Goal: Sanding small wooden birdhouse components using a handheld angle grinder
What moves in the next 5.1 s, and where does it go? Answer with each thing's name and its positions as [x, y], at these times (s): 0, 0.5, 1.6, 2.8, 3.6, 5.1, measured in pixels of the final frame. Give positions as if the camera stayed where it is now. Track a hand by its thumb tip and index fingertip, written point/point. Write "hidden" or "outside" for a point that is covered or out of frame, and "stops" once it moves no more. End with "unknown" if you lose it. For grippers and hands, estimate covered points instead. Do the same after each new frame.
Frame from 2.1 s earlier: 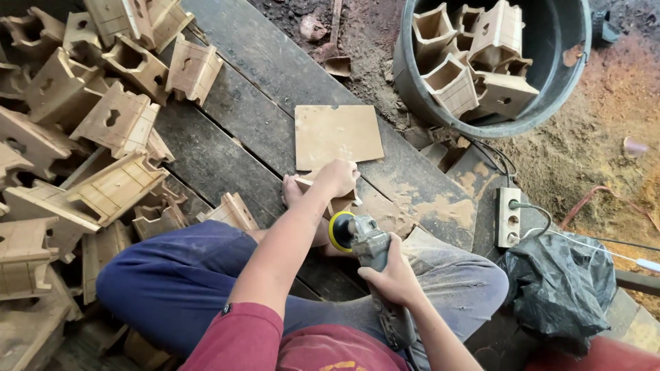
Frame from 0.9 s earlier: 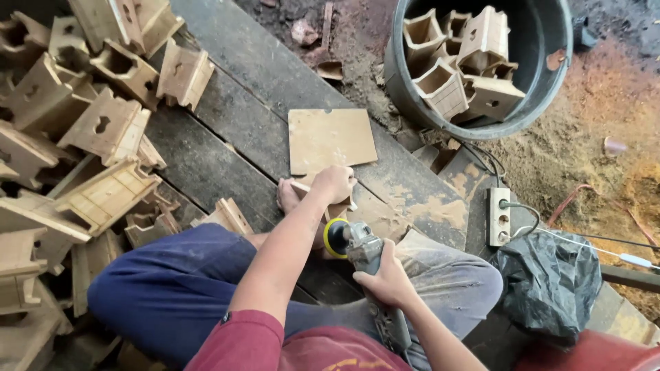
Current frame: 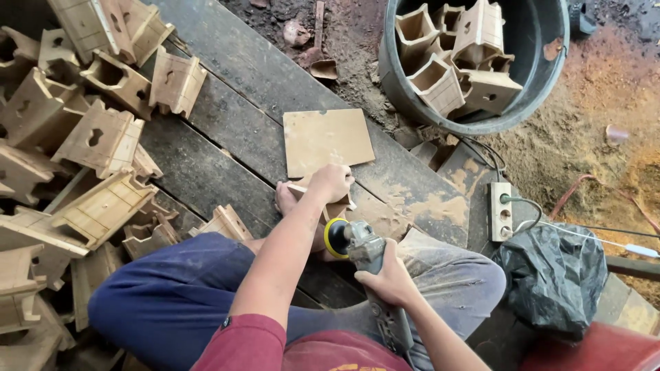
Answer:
grey angle grinder with yellow sanding disc: [367, 253] [367, 252] [377, 253] [371, 248] [368, 248] [405, 265]
left hand: [350, 179]/[347, 181] [351, 180]/[347, 182] [348, 178]/[347, 183] [349, 176]/[349, 180] [354, 181]/[352, 181] [328, 219]/[319, 198]
right hand: [361, 274]/[381, 247] [361, 274]/[381, 247] [361, 270]/[387, 247] [356, 269]/[383, 244] [362, 271]/[381, 243] [396, 287]/[418, 259]

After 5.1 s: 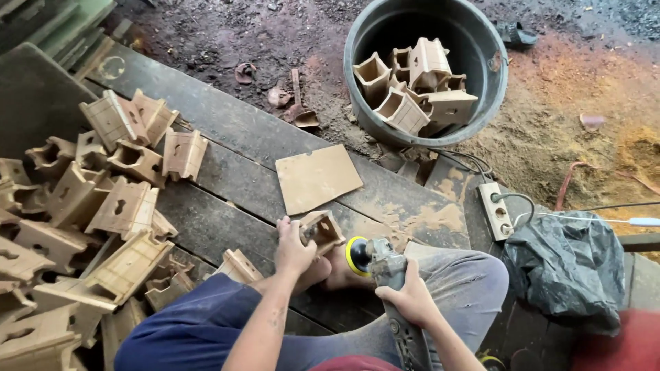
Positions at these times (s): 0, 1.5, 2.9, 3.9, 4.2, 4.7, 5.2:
grey angle grinder with yellow sanding disc: [389, 269] [371, 259] [379, 257] [373, 260] [377, 257] [385, 256] [389, 264]
left hand: [311, 241]/[301, 224] [337, 212]/[337, 214] [339, 217]/[338, 221] [340, 220]/[342, 221] [339, 221]/[342, 221] [343, 218]/[346, 217] [337, 209]/[338, 213]
right hand: [382, 291]/[401, 261] [367, 282]/[387, 252] [371, 277]/[394, 253] [360, 279]/[386, 257] [362, 277]/[390, 254] [372, 273]/[399, 253] [381, 287]/[401, 258]

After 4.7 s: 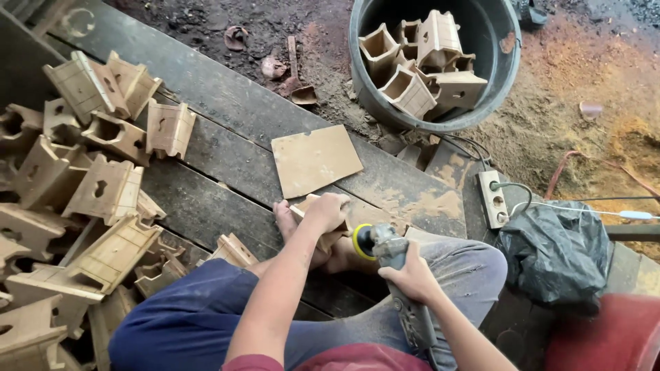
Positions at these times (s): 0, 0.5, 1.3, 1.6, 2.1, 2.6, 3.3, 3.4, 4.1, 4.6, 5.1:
grey angle grinder with yellow sanding disc: [391, 251] [394, 259] [365, 260] [370, 254] [361, 262] [366, 258] [362, 261] [361, 261] [383, 262] [403, 262] [398, 263]
hollow wooden birdhouse body: [326, 227] [332, 227] [324, 216] [323, 218] [315, 215] [316, 216] [314, 217] [313, 217] [328, 225] stops
left hand: [346, 209]/[349, 207] [342, 200]/[342, 204] [336, 192]/[331, 200] [335, 193]/[331, 200] [337, 194]/[332, 201] [337, 196]/[332, 201] [339, 195]/[334, 200] [340, 195]/[334, 201] [342, 210]/[336, 201] [307, 218]/[312, 206] [323, 215]/[319, 203]
right hand: [378, 269]/[403, 248] [387, 283]/[407, 253] [363, 283]/[378, 252] [367, 280]/[384, 248] [359, 285]/[374, 247] [363, 283]/[379, 250] [360, 283]/[377, 252] [360, 282]/[376, 251] [377, 284]/[396, 255] [395, 285]/[415, 259] [392, 286]/[409, 257]

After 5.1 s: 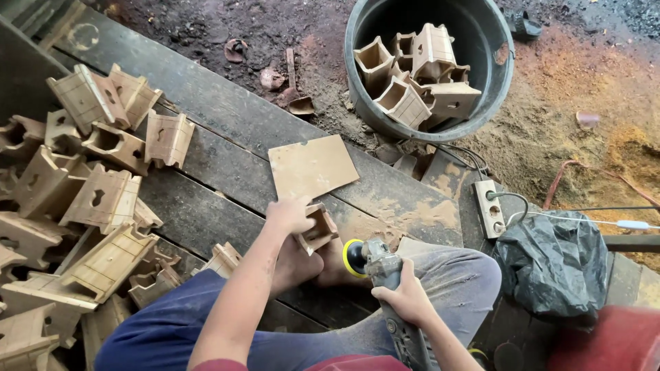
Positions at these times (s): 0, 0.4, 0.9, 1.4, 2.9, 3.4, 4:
grey angle grinder with yellow sanding disc: [385, 269] [373, 263] [355, 257] stops
hollow wooden birdhouse body: [317, 228] [310, 231] [298, 235] stops
left hand: [311, 220]/[308, 208] [318, 209]/[319, 215] [315, 213]/[314, 218] [320, 211]/[317, 218] [324, 215]/[322, 218] stops
right hand: [377, 292]/[397, 263] [366, 285]/[385, 257] [348, 279]/[367, 250] [339, 274]/[362, 250] [341, 276]/[367, 254] [340, 274]/[365, 250] [339, 274]/[366, 248]

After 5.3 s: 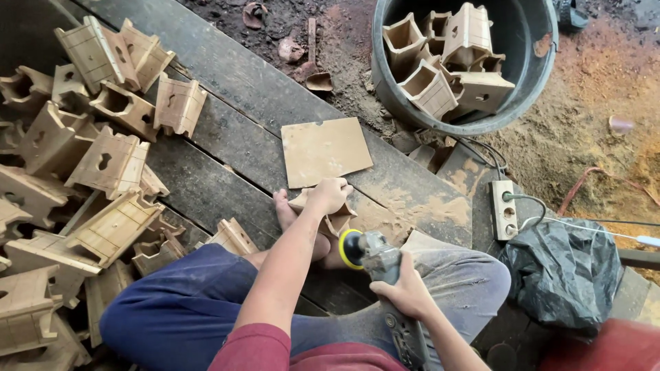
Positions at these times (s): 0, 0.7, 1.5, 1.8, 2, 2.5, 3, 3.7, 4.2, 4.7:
grey angle grinder with yellow sanding disc: [383, 263] [369, 263] [364, 261] [365, 260] [370, 260] [365, 258] [369, 255] [402, 264] [417, 260] [409, 262]
left hand: [350, 189]/[347, 193] [350, 191]/[342, 199] [349, 191]/[341, 196] [350, 192]/[342, 196] [348, 191]/[344, 197] [348, 191]/[346, 197] [349, 192]/[345, 197] [339, 210]/[339, 202] [321, 211]/[316, 184] [329, 194]/[323, 195]
right hand: [375, 287]/[395, 257] [363, 286]/[383, 257] [359, 282]/[378, 255] [360, 283]/[379, 253] [360, 283]/[383, 255] [353, 279]/[378, 251] [360, 278]/[384, 253] [393, 282]/[418, 259] [407, 280]/[433, 258] [399, 282]/[423, 257]

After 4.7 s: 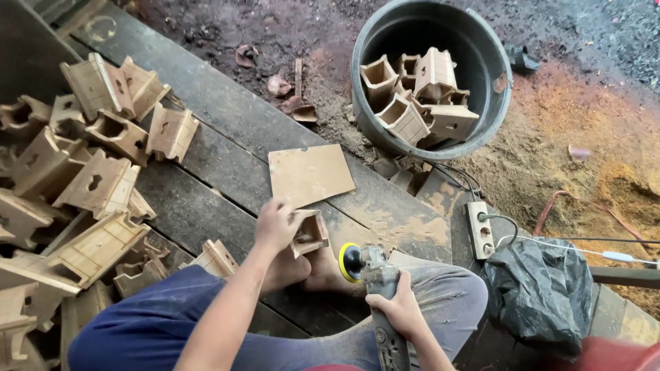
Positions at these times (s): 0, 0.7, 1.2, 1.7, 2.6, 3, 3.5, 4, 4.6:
grey angle grinder with yellow sanding disc: [381, 278] [369, 272] [355, 270] [350, 270] [346, 269] [353, 268] [351, 265] [368, 268] [353, 278]
left hand: [302, 215]/[296, 216] [312, 224]/[314, 226] [314, 226]/[315, 225] [315, 225]/[315, 226] [317, 227]/[315, 226] [321, 226]/[319, 229] [319, 225]/[317, 228] [314, 225]/[316, 225] [320, 215]/[316, 218]
right hand: [372, 298]/[395, 272] [361, 294]/[387, 267] [347, 293]/[369, 265] [343, 292]/[364, 267] [340, 293]/[358, 266] [340, 286]/[366, 267] [337, 284]/[363, 266] [358, 288]/[384, 271] [346, 301]/[367, 273]

